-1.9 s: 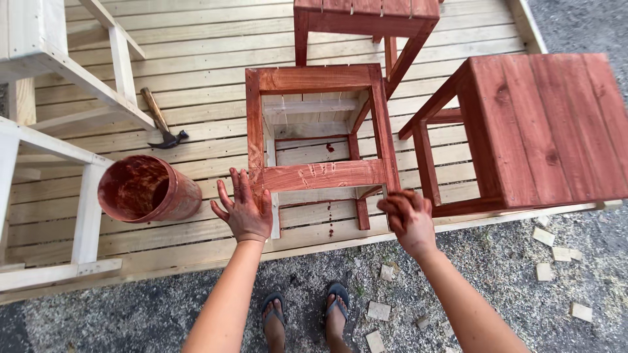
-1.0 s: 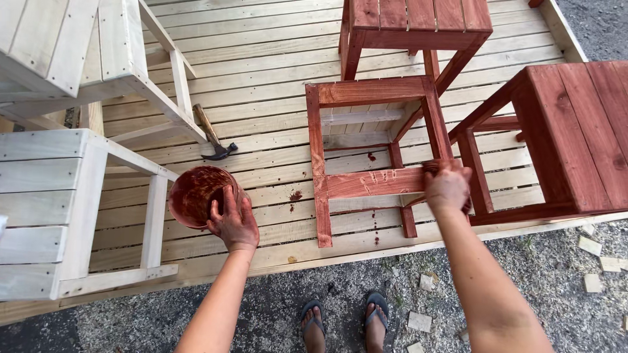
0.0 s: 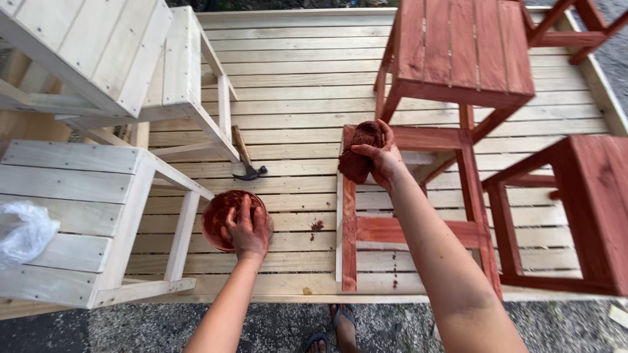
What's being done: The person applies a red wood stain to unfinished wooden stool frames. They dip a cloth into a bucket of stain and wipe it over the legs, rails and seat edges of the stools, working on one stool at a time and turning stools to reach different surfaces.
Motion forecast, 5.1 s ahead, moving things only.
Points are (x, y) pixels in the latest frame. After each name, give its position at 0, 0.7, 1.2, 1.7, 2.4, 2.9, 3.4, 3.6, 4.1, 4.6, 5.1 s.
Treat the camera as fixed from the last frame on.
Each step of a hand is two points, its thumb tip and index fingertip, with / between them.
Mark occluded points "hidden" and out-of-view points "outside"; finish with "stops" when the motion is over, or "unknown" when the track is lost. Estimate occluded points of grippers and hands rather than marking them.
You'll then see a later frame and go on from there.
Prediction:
red stain-soaked cloth: (359, 155) (351, 137) (350, 191) (348, 249) (419, 286) (445, 257) (381, 249) (357, 251) (401, 256) (439, 262) (438, 259)
left hand: (261, 208)/(248, 195) (249, 202)/(239, 193) (256, 214)/(248, 202) (285, 222)/(279, 209) (331, 225)/(332, 223) (327, 216)/(326, 211) (343, 246)/(329, 230) (346, 249)/(331, 231) (354, 250)/(336, 232) (356, 256)/(337, 235) (359, 256)/(339, 235)
right hand: (357, 144)/(376, 118) (352, 147)/(345, 133) (351, 207)/(343, 192) (343, 271)/(342, 252) (419, 274)/(419, 255) (461, 255)/(447, 242) (399, 245)/(395, 238) (364, 243)/(366, 240) (415, 249)/(400, 239) (468, 247)/(446, 234) (456, 262)/(470, 251)

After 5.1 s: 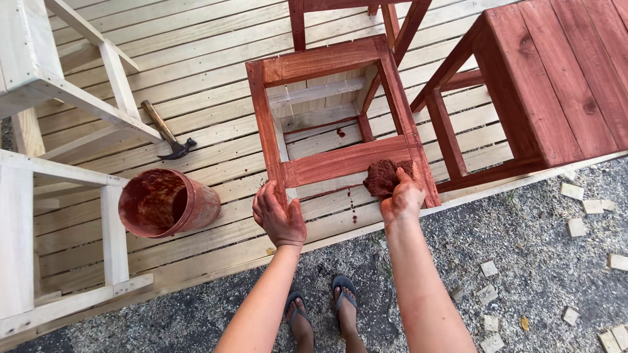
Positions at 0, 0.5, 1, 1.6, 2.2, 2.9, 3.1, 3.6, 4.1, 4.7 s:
red stain-soaked cloth: (384, 178) (389, 181) (387, 186) (372, 184) (304, 209) (307, 208) (306, 206) (312, 209) (312, 218) (308, 233)
left hand: (299, 197)/(275, 182) (299, 197)/(277, 183) (300, 195)/(278, 182) (292, 195)/(272, 182) (282, 196)/(265, 183) (284, 189)/(270, 181) (286, 192)/(271, 180) (290, 196)/(273, 182) (283, 197)/(268, 184) (278, 195)/(266, 184)
right hand: (400, 176)/(413, 162) (403, 178)/(400, 170) (401, 182)/(396, 177) (392, 176)/(383, 174) (301, 199)/(295, 193) (308, 217)/(299, 189) (311, 215)/(298, 188) (301, 201)/(296, 200) (304, 214)/(291, 203) (307, 239)/(293, 213)

